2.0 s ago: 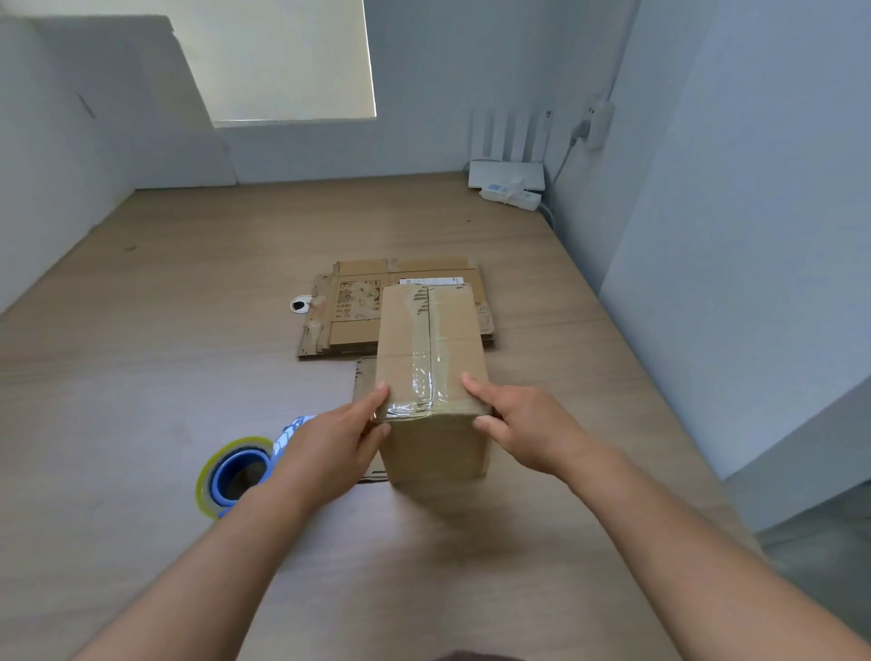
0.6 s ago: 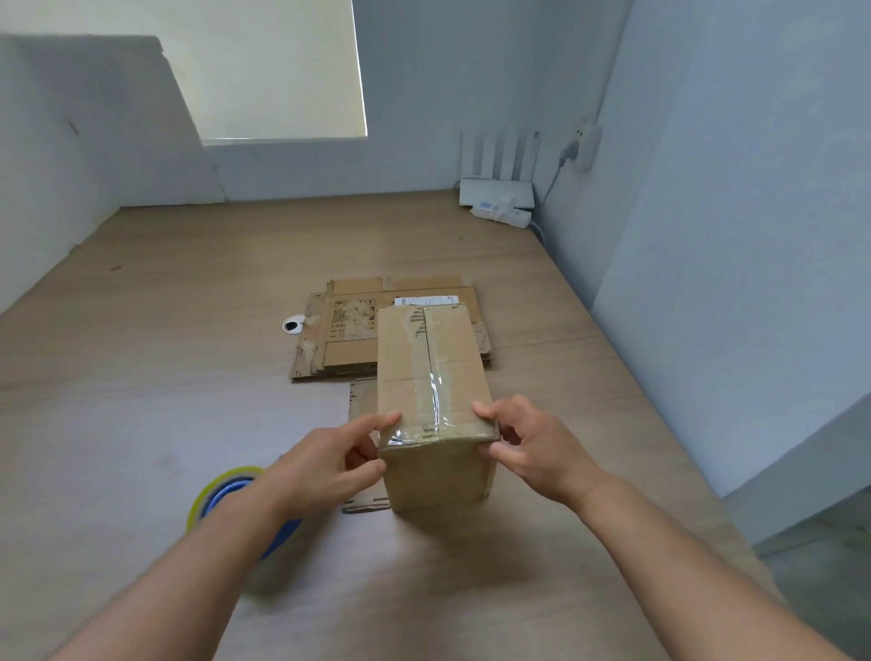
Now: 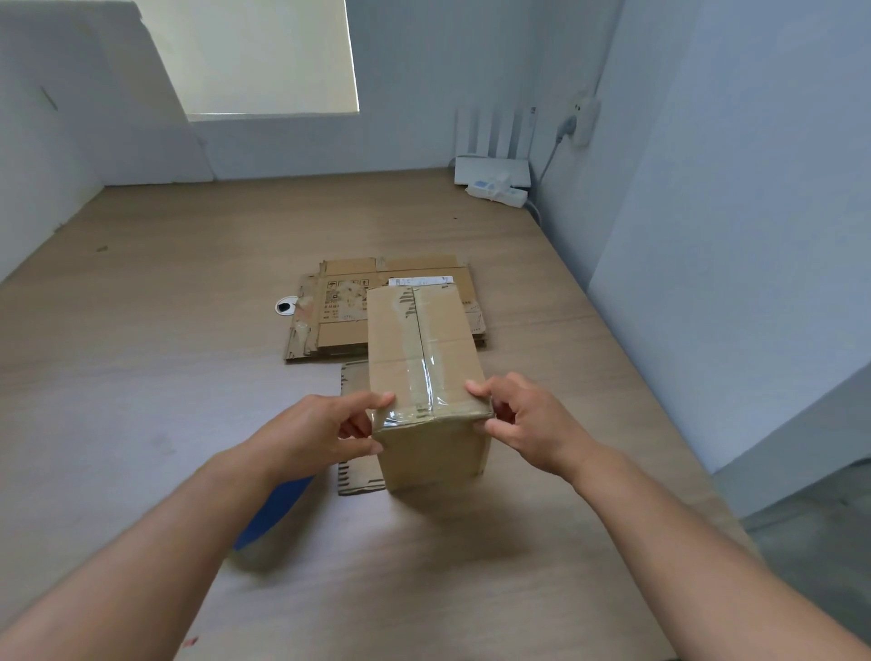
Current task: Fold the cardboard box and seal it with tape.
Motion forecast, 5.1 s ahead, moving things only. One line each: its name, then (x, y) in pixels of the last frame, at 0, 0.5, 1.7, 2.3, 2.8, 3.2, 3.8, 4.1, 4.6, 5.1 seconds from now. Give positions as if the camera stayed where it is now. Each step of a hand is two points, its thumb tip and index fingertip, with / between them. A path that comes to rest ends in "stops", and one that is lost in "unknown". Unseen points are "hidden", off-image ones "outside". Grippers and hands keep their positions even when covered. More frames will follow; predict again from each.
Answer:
narrow plain cardboard box: (427, 387) (429, 386) (442, 433) (389, 423) (397, 413) (410, 391) (408, 395) (400, 402) stops
blue tape dispenser with tape roll: (272, 504) (272, 504) (272, 504) (272, 504) (272, 504) (272, 504) (250, 471) (245, 424) (250, 432) (179, 436)
left hand: (378, 445)/(397, 398) (402, 403)/(407, 390) (387, 401)/(333, 367) (328, 423)/(324, 430) (394, 433)/(357, 389) (410, 403)/(361, 368) (293, 470)/(265, 497) (279, 429)/(259, 429) (288, 445)/(300, 414) (239, 428)/(259, 431)
right hand: (478, 420)/(462, 380) (445, 391)/(482, 346) (495, 354)/(488, 326) (432, 407)/(468, 411) (445, 416)/(433, 449) (425, 423)/(424, 380) (428, 424)/(424, 380) (426, 387)/(423, 357) (356, 363)/(356, 368) (375, 362)/(366, 370)

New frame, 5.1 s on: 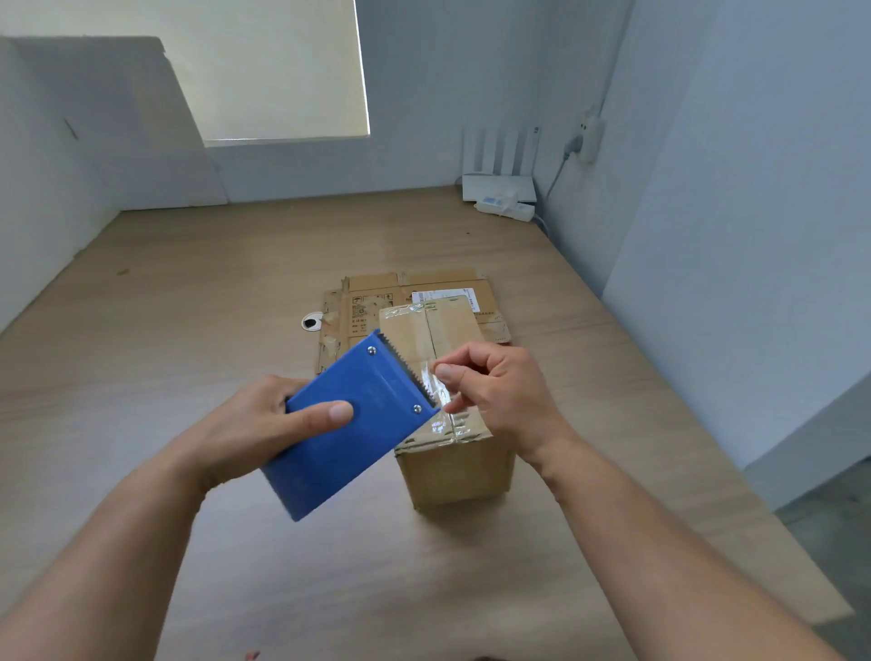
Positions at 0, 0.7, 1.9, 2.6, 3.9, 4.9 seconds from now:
narrow plain cardboard box: (449, 412) (449, 412) (441, 392) (448, 400) (471, 396) (472, 396)
blue tape dispenser with tape roll: (347, 425) (267, 465) (324, 484) (298, 514) (392, 498) (392, 498)
left hand: (349, 426)/(345, 434) (314, 443)/(283, 474) (366, 457)/(343, 495) (333, 471)/(297, 481) (463, 410)/(417, 378) (416, 430)/(440, 389)
right hand: (440, 367)/(433, 374) (531, 419)/(529, 430) (441, 410)/(508, 364) (438, 412)/(505, 367) (512, 397)/(518, 368) (538, 416)/(494, 381)

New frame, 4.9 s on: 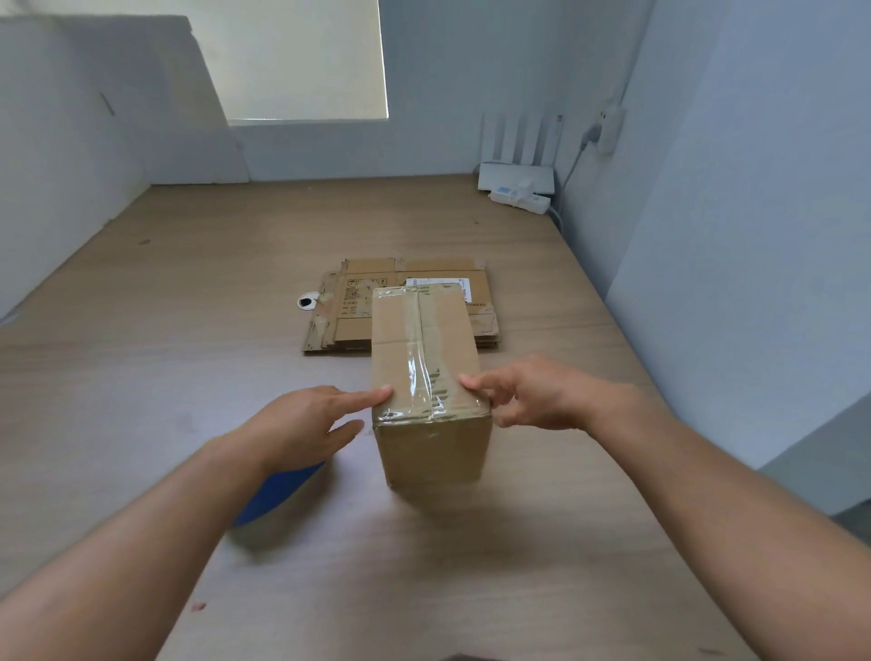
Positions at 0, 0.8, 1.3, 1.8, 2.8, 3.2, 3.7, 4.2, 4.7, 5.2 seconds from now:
narrow plain cardboard box: (430, 384) (427, 381) (428, 382) (432, 383) (427, 357) (422, 396) (431, 386) (405, 375) (400, 379) (397, 382)
left hand: (368, 413)/(395, 375) (391, 422)/(392, 388) (398, 407)/(391, 392) (393, 338)/(394, 333) (334, 316)/(368, 338) (382, 351)/(376, 362) (433, 441)/(362, 352) (308, 357)/(317, 370) (302, 375)/(300, 396) (311, 388)/(334, 372)
right hand: (493, 411)/(454, 372) (482, 421)/(467, 392) (468, 419)/(473, 396) (475, 334)/(474, 371) (497, 297)/(466, 337) (468, 329)/(467, 369) (514, 371)/(490, 359) (445, 328)/(464, 274) (449, 271)/(467, 289) (424, 386)/(496, 336)

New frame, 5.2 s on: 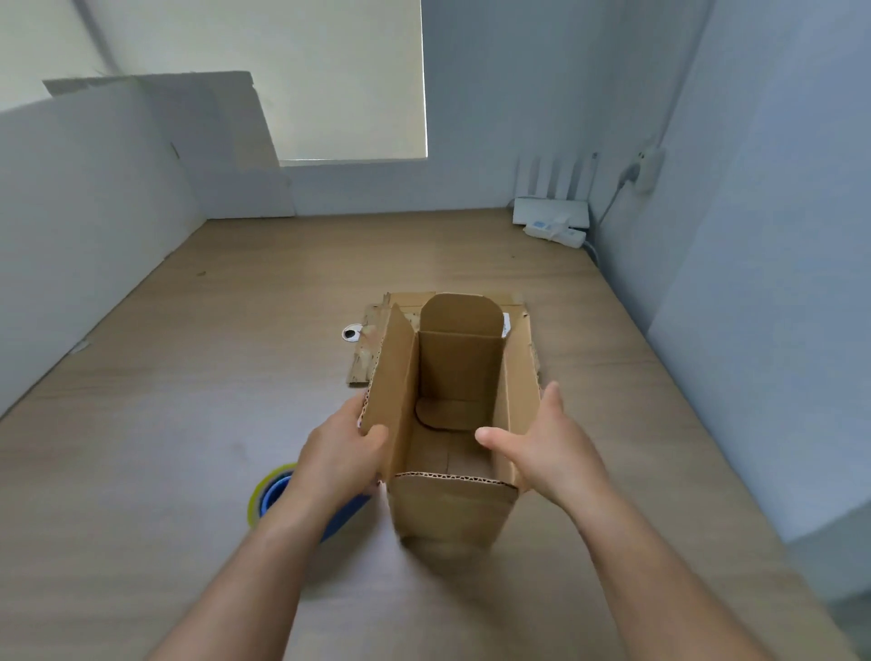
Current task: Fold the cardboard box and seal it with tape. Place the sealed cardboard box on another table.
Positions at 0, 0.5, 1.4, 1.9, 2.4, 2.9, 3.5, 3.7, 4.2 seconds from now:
narrow plain cardboard box: (452, 423) (439, 468) hidden hidden hidden hidden hidden hidden hidden
left hand: (373, 428)/(394, 412) (365, 466)/(371, 495) unknown
right hand: (481, 429)/(549, 380) (540, 458)/(550, 497) outside unknown

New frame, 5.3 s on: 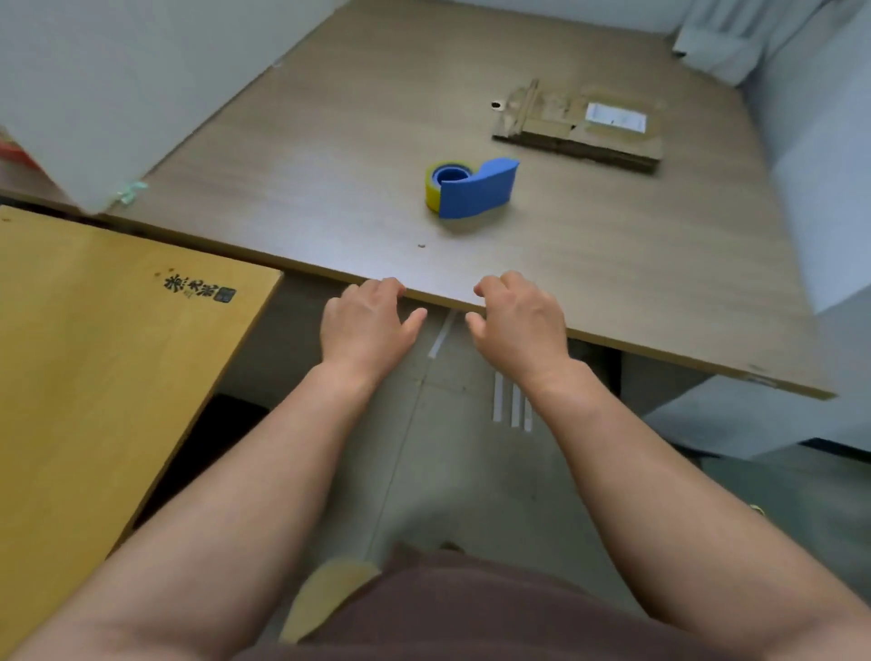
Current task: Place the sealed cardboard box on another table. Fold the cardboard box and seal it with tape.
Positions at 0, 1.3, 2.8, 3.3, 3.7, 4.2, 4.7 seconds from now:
cardboard box with black Chinese print: (582, 124) (582, 124) (651, 89) (638, 147) (633, 153) (613, 169) (612, 173)
left hand: (421, 303)/(396, 286) (553, 123)/(538, 88) (587, 54)/(589, 47) (592, 83)/(581, 66) (609, 117)/(606, 115) (599, 95)/(565, 100) (589, 109)/(575, 153)
right hand: (474, 306)/(483, 288) (624, 148)/(640, 136) (734, 94)/(772, 65) (717, 80)/(716, 98) (741, 68)/(715, 102) (678, 120)/(688, 119) (690, 110)/(651, 154)

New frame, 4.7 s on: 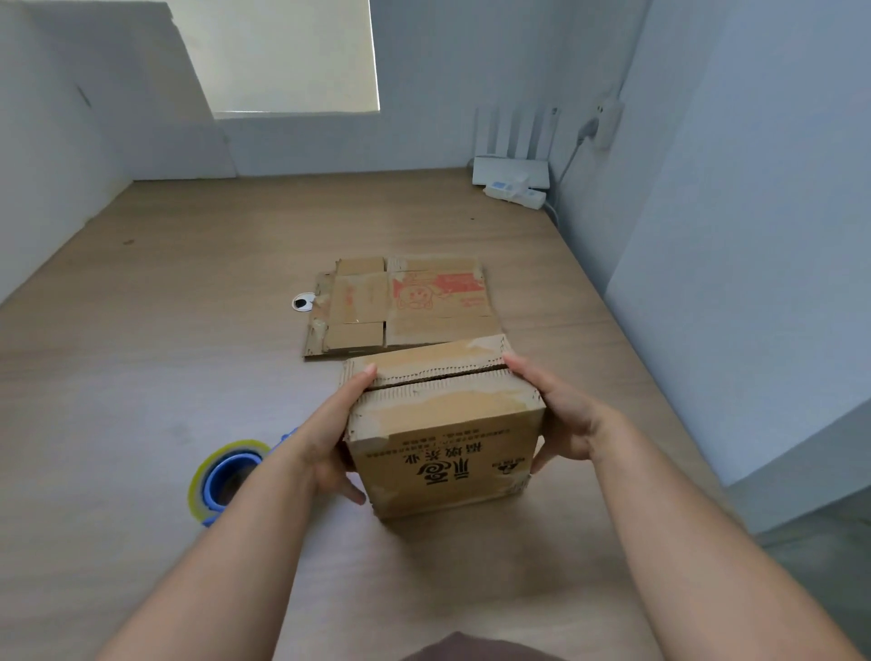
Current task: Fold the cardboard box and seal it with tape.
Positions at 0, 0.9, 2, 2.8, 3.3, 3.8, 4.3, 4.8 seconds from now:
blue tape dispenser with tape roll: (238, 478) (238, 478) (238, 478) (256, 477) (262, 449) (421, 418) stops
cardboard box with black Chinese print: (442, 425) (433, 437) (425, 451) (423, 453) (422, 452) (431, 475) (441, 479) (441, 479)
left hand: (379, 371)/(389, 408) (367, 388)/(382, 412) (386, 447)/(370, 392) (319, 448)/(271, 440) (294, 456)/(263, 470) (441, 430)/(402, 419) (436, 437)/(411, 416) (434, 438)/(413, 416)
right hand: (501, 357)/(480, 387) (504, 378)/(465, 397) (467, 424)/(460, 382) (465, 415)/(461, 382) (466, 416)/(461, 381) (464, 422)/(458, 397) (472, 396)/(465, 373) (462, 387)/(465, 389)

